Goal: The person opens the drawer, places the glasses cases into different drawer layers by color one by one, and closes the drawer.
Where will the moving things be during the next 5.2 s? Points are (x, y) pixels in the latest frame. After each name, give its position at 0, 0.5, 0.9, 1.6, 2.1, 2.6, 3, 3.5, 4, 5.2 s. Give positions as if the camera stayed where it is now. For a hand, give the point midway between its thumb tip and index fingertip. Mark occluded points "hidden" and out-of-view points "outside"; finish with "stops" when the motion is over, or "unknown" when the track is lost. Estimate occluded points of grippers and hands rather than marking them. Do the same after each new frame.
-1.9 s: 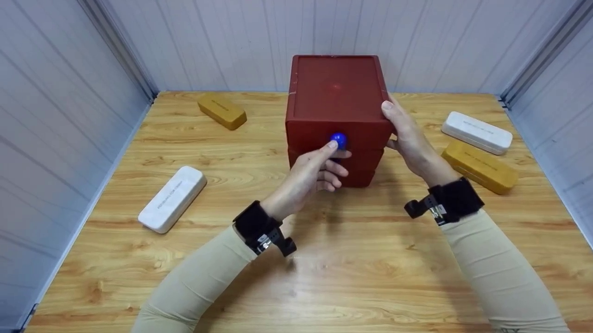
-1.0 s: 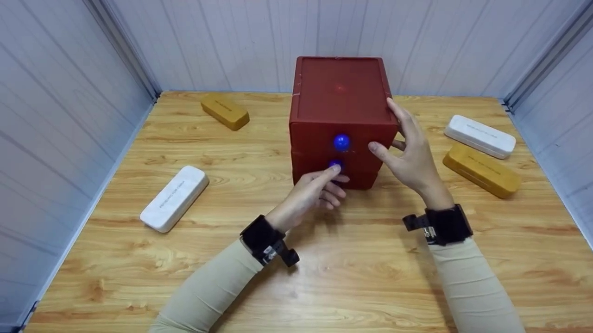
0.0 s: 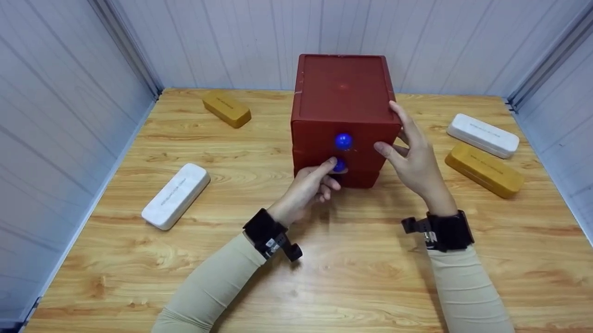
red drawer with blue knob: (340, 160) (341, 160) (340, 162) (341, 165) (341, 169) (341, 174) (342, 177) (343, 180) (344, 185) (343, 190)
left hand: (339, 165) (339, 165) (339, 167) (339, 175) (340, 182) (340, 190) (340, 196) (340, 201) (341, 211) (342, 222)

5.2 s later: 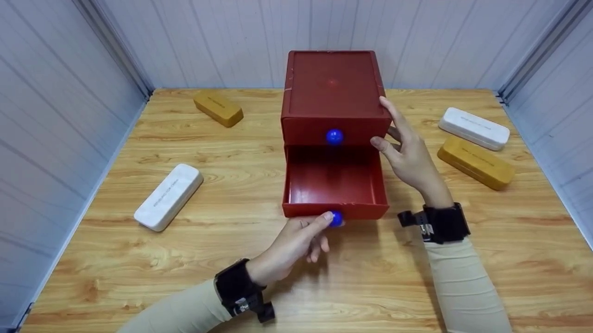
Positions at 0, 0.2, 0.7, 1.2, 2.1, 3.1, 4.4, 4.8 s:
white glasses case: (169, 197) (169, 197) (169, 197) (169, 197) (169, 197) (173, 194) (188, 187) (216, 174)
left hand: (335, 218) (334, 219) (335, 229) (301, 228) (224, 164) (178, 190) (184, 187) (212, 178)

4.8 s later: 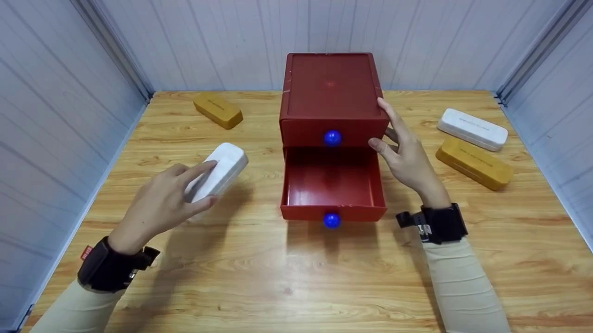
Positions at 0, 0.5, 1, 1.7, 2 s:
white glasses case: (214, 176) (238, 176) (273, 182) (331, 181) (338, 179)
left hand: (212, 180) (235, 180) (271, 185) (328, 180) (336, 180)

